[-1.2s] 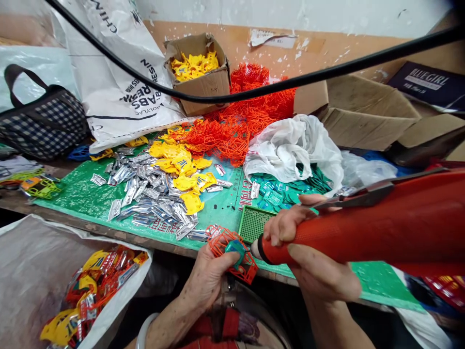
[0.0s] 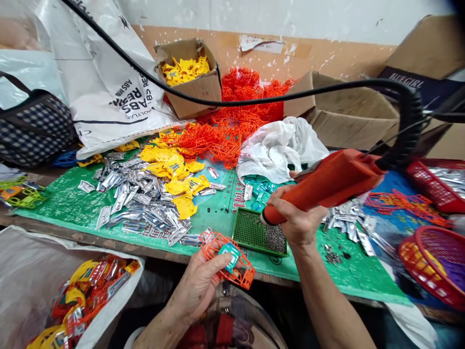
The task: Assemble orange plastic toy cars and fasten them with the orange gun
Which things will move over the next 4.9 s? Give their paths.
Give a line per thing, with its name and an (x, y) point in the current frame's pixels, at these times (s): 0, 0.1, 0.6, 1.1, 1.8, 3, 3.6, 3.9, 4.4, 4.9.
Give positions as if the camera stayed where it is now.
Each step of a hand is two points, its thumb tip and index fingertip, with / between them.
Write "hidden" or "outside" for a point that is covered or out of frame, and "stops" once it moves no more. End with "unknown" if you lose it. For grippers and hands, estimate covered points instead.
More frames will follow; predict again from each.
orange electric screwdriver gun: (327, 184) (328, 185) (322, 186) (352, 198) (345, 236) (344, 187) (339, 103) stops
orange toy car frame with teal roof: (229, 260) (229, 260) (230, 260) (226, 257) (225, 257) (221, 270) (178, 254) (176, 262) (189, 257) (193, 254)
silver toy car side panel: hidden hidden hidden hidden hidden hidden (210, 244) (204, 236) (209, 253) (221, 229)
left hand: (233, 253)/(232, 247) (232, 253)/(232, 248) (233, 254)/(231, 247) (229, 255)/(228, 245) (231, 255)/(232, 243) (224, 270)/(226, 255) (179, 252)/(185, 236) (178, 252)/(182, 237) (196, 251)/(200, 232) (196, 266)/(198, 244)
right hand: (273, 199)/(280, 199) (273, 198)/(280, 198) (270, 198)/(277, 198) (293, 213)/(309, 191) (276, 252)/(298, 207) (273, 206)/(289, 181) (210, 236)/(213, 236) (208, 238)/(208, 235) (198, 247)/(210, 244) (216, 232)/(214, 232)

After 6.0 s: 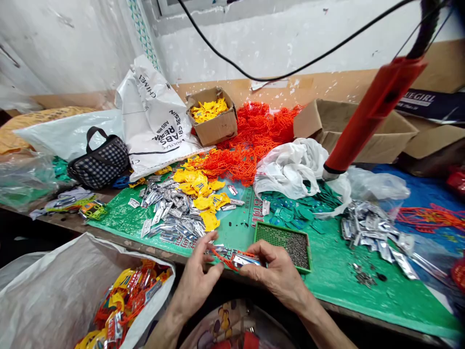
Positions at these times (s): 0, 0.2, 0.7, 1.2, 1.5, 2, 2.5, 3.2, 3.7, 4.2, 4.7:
orange toy car frame with teal roof: (229, 259) (237, 262) (240, 254) (244, 261) (243, 264) (245, 265) (244, 259) (246, 254) (247, 254) (241, 286) (235, 276)
silver toy car side panel: (246, 260) (239, 267) (243, 266) (242, 285) (242, 289) (246, 293) hidden hidden hidden (243, 295) (237, 265)
left hand: (222, 264)/(220, 237) (232, 266)/(238, 253) (238, 269)/(247, 267) (240, 294)/(243, 280) (240, 296)/(242, 283) (240, 294)/(242, 284) (240, 283)/(243, 273) (235, 276)/(243, 278) (236, 272)/(244, 273) unknown
right hand: (239, 267)/(246, 267) (235, 270)/(239, 269) (251, 272)/(254, 269) (255, 286)/(255, 283) (256, 288)/(256, 284) (258, 288)/(256, 286) (257, 280)/(252, 277) (260, 275)/(254, 274) (259, 272)/(254, 275) (245, 292)/(255, 299) (298, 221)/(315, 199)

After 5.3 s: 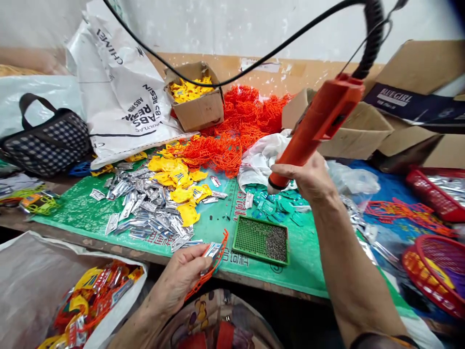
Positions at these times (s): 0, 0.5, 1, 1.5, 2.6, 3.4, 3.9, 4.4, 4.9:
orange electric screwdriver gun: (314, 131) (289, 177) (284, 182) (284, 184) (268, 195) (275, 198) (309, 186) (299, 189) (295, 192)
orange toy car frame with teal roof: (210, 266) (215, 258) (217, 258) (217, 258) (217, 260) (219, 262) (218, 256) (221, 251) (221, 248)
silver toy car side panel: (212, 250) (218, 247) (219, 246) (220, 246) (221, 249) (222, 249) (219, 242) (217, 239) (218, 237)
left hand: (218, 260)/(226, 251) (223, 256)/(231, 247) (224, 255)/(232, 247) (226, 254)/(233, 250) (227, 257)/(234, 249) (229, 259)/(235, 254) (228, 245)/(231, 245) (224, 245)/(225, 242) (223, 240)/(224, 242)
right hand: (271, 166)/(284, 151) (258, 189)/(270, 188) (256, 195)/(265, 191) (256, 197)/(266, 185) (241, 216)/(252, 188) (234, 224)/(248, 193) (258, 207)/(268, 200) (264, 204)/(269, 203) (261, 205)/(267, 205)

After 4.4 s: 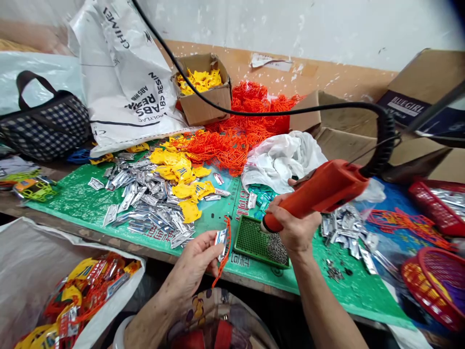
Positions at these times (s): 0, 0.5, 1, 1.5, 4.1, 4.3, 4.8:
orange electric screwdriver gun: (316, 194) (311, 196) (332, 190) (323, 208) (362, 127) stops
orange toy car frame with teal roof: (225, 250) (225, 247) (226, 250) (225, 252) (215, 238) (217, 241) (210, 236)
left hand: (229, 244)/(228, 241) (227, 240)/(227, 241) (231, 241)/(233, 239) (235, 244)/(232, 244) (208, 252)/(211, 252) (208, 259)/(212, 263) (201, 252)/(210, 253)
right hand: (272, 206)/(277, 205) (270, 207)/(275, 206) (278, 202)/(288, 202) (255, 226)/(267, 206) (281, 210)/(359, 197) (234, 201)/(230, 194) (220, 192)/(222, 188)

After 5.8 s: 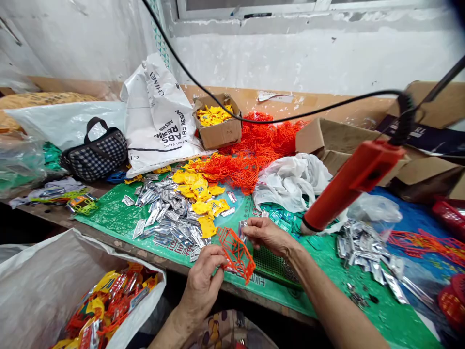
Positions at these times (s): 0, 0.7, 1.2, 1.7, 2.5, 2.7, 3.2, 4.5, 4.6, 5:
orange toy car frame with teal roof: (235, 253) (232, 261) (225, 259) (226, 260) (224, 243) (225, 243) (223, 245) (228, 243) stops
silver toy car side panel: (243, 231) (246, 247) (243, 251) (239, 253) (237, 252) (235, 260) (229, 264) hidden hidden hidden
left hand: (217, 264)/(229, 265) (220, 275)/(238, 258) (227, 256)/(234, 256) (232, 252)/(233, 243) (232, 254)/(239, 253) (232, 265)/(238, 262) (228, 267)/(240, 261) (224, 260)/(234, 265) (226, 260)/(236, 265) (225, 253)/(232, 244)
right hand: (240, 230)/(248, 235) (242, 244)/(238, 237) (238, 243)/(240, 239) (238, 244)/(241, 244) (237, 258)/(235, 259) (241, 263)/(236, 259) (241, 267)/(237, 261) (237, 254)/(228, 257) (237, 255)/(230, 260) (235, 251)/(227, 254)

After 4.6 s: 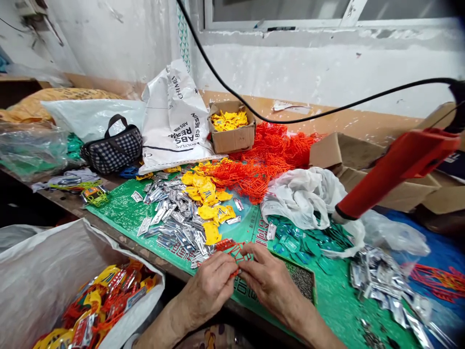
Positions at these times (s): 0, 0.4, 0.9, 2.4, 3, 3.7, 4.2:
left hand: (230, 272)/(240, 280) (230, 264)/(238, 255) (218, 265)/(224, 265) (215, 269)/(224, 253) (221, 270)/(231, 262) (222, 270)/(235, 268) (221, 280)/(238, 276)
right hand: (243, 268)/(235, 273) (241, 264)/(232, 266) (248, 267)/(239, 262) (244, 270)/(235, 265) (242, 271)/(237, 268) (241, 271)/(237, 268) (236, 274)/(242, 276)

